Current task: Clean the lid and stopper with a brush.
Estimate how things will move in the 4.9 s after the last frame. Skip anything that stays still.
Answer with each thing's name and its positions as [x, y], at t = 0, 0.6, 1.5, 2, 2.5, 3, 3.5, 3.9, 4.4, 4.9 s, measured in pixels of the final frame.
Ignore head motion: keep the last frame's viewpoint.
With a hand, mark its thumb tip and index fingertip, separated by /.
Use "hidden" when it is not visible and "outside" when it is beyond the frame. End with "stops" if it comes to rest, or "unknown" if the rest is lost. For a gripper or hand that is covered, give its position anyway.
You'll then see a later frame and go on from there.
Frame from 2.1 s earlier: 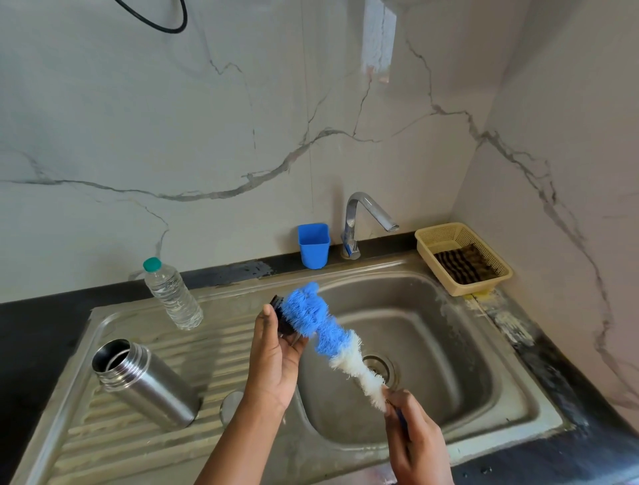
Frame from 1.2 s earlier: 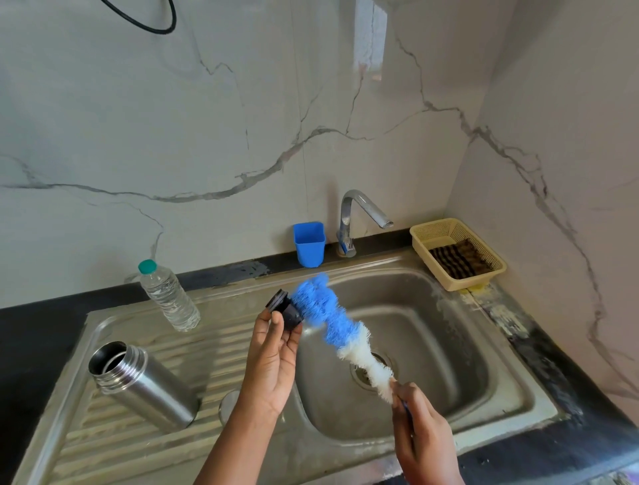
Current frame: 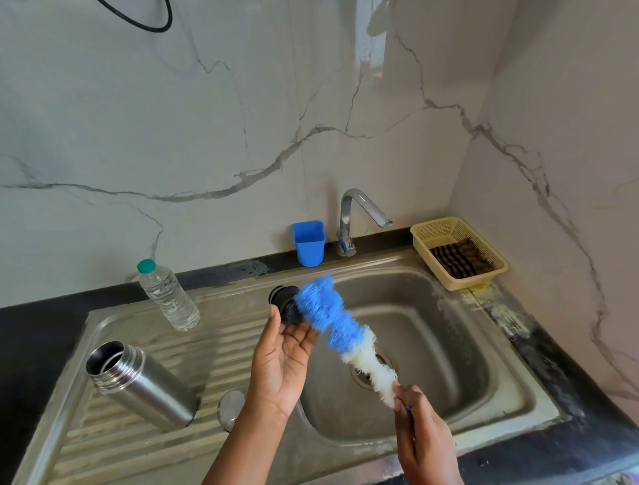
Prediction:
blue and white bottle brush: [358, 349] [361, 350] [361, 341] [365, 345] [372, 339] [350, 342] [353, 339] [352, 325] [353, 329] [365, 341]
black thermos stopper: [286, 303] [289, 294] [294, 293] [288, 306] [283, 318] [270, 327] [272, 328] [271, 308] [267, 303] [273, 306]
left hand: [287, 308]/[303, 297] [282, 297]/[300, 286] [297, 303]/[312, 291] [307, 311]/[321, 297] [296, 331]/[277, 312] [277, 337]/[274, 311] [275, 341]/[274, 317] [295, 330]/[266, 304] [286, 321]/[262, 303] [289, 322]/[274, 301]
right hand: [398, 404]/[391, 391] [401, 402]/[393, 386] [406, 387]/[397, 371] [407, 387]/[399, 374] [413, 393]/[403, 380] [414, 378]/[383, 356] [423, 376]/[387, 355] [412, 374]/[383, 346] [418, 378]/[384, 352] [434, 380]/[402, 354]

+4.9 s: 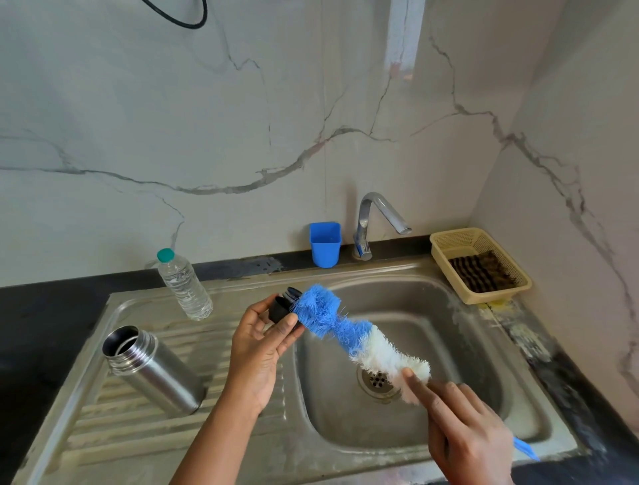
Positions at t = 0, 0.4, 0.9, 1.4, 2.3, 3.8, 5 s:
blue and white bottle brush: [374, 350] [367, 346] [366, 352] [364, 347] [360, 342] [386, 364] [364, 335]
black thermos stopper: [285, 306] [286, 321] [277, 316] [293, 319] [274, 307] [313, 358] [240, 354]
steel cup-shaped lid: [246, 406] [246, 406] [246, 406] [246, 406] [246, 406] [246, 406] [242, 379]
left hand: [299, 323]/[285, 301] [297, 324]/[291, 314] [290, 324]/[276, 309] [304, 327]/[294, 310] [286, 328]/[269, 301] [318, 372]/[314, 342] [270, 389]/[232, 334]
right hand: [444, 397]/[412, 367] [440, 393]/[403, 363] [443, 404]/[401, 372] [434, 402]/[396, 372] [415, 400]/[385, 368] [425, 419]/[410, 389] [402, 394]/[387, 358]

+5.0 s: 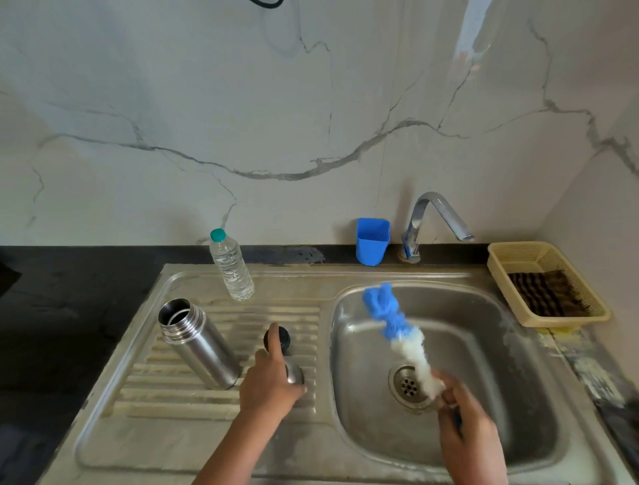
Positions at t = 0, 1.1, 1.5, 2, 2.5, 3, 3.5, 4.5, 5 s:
blue and white bottle brush: [408, 343] [413, 244] [402, 337] [424, 350] [435, 379] [443, 377] [434, 394] [440, 394] [450, 386]
steel cup-shaped lid: [292, 376] [336, 342] [353, 343] [396, 340] [431, 369] [453, 375] [450, 387] [474, 418] [509, 429]
left hand: [304, 380]/[273, 320] [323, 336]/[322, 338] [325, 330]/[327, 344] [346, 319]/[352, 326] [353, 328]/[361, 334] [365, 327]/[370, 337] [358, 335]/[362, 331] [384, 358]/[365, 339] [386, 351]/[385, 329]
right hand: [443, 413]/[432, 372] [448, 284]/[435, 259] [447, 400]/[430, 368] [476, 418]/[459, 386] [496, 450]/[471, 420] [499, 452]/[478, 423] [493, 467]/[468, 435] [503, 471]/[475, 438] [511, 470]/[483, 436]

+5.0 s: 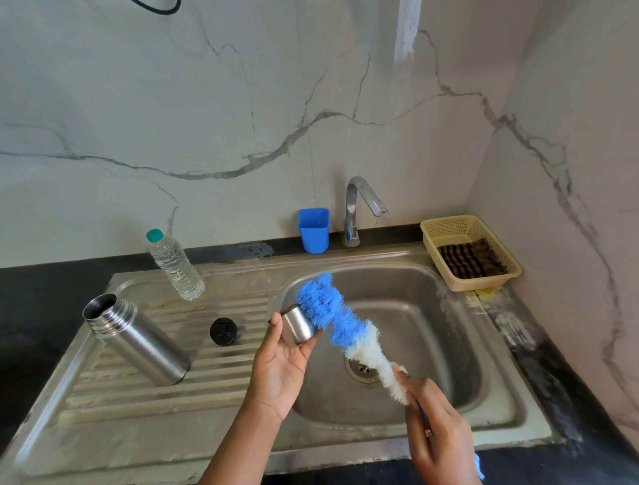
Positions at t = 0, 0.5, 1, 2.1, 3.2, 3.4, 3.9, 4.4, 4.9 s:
blue and white bottle brush: [363, 343] [368, 345] [369, 353] [346, 341] [344, 333] [340, 332] [332, 343] [345, 328] [333, 343]
steel cup-shaped lid: [297, 324] [289, 300] [294, 301] [290, 311] [284, 310] [287, 300] [278, 313] [282, 328] [284, 311]
left hand: [291, 313]/[303, 299] [269, 305]/[295, 297] [280, 308]/[305, 307] [303, 339]/[298, 276] [289, 297]/[287, 287] [282, 305]/[289, 283] [264, 292]/[272, 284] [287, 301]/[290, 313] [282, 289]/[287, 295]
right hand: [416, 407]/[387, 379] [410, 409]/[389, 390] [412, 414]/[386, 385] [395, 372]/[377, 361] [391, 361]/[372, 350] [385, 374]/[377, 370] [373, 375]/[364, 370] [411, 344]/[373, 335] [382, 377]/[366, 370]

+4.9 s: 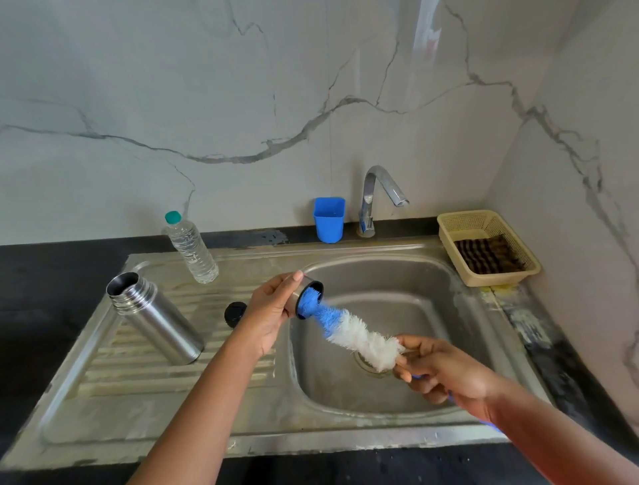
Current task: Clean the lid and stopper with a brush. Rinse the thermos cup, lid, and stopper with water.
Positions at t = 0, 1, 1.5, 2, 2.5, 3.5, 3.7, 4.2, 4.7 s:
blue and white bottle brush: [348, 331] [358, 331] [366, 341] [343, 307] [348, 181] [334, 190] [335, 202] stops
steel cup-shaped lid: [304, 297] [271, 301] [246, 349] hidden hidden hidden [234, 357] stops
left hand: [302, 275]/[306, 282] [283, 297]/[264, 282] [257, 357]/[240, 327] [282, 328]/[268, 301] [353, 233]/[336, 188] [346, 241]/[334, 219] [354, 243]/[341, 222] [370, 253]/[364, 224] [363, 260]/[364, 230]
right hand: [398, 366]/[383, 358] [388, 361]/[380, 351] [395, 380]/[387, 365] [378, 346]/[361, 328] [364, 170]/[358, 158] [325, 199]/[317, 198] [370, 226]/[365, 220] [370, 227]/[370, 226] [369, 221]/[366, 220]

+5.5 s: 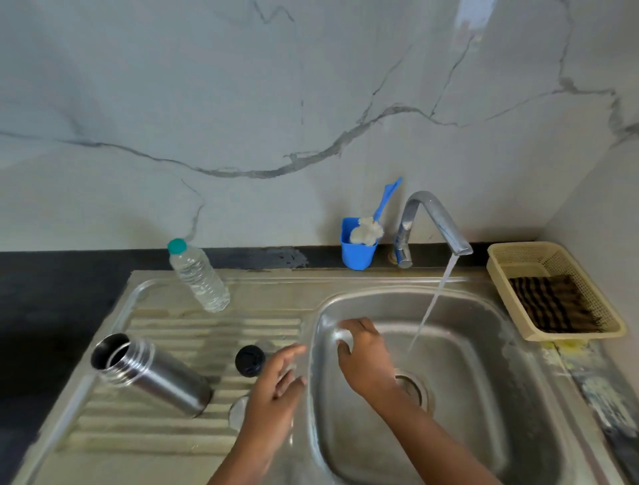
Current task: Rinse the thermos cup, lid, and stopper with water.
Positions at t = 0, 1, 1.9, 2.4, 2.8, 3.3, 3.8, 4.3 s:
steel thermos body: [153, 376] [162, 376] [415, 344] [429, 331] [431, 329] [432, 320] [435, 320] [416, 365]
left hand: [305, 382]/[306, 353] [160, 401]/[121, 371] [428, 357]/[412, 314] [449, 335]/[427, 299] [455, 327]/[436, 288] [455, 327]/[442, 286] [427, 320]/[419, 285] [433, 326]/[430, 315]
right hand: [343, 340]/[338, 321] [141, 403]/[148, 348] [415, 343]/[437, 318] [433, 318]/[446, 298] [440, 315]/[451, 292] [436, 319]/[441, 287] [436, 306]/[440, 278] [436, 311]/[441, 305]

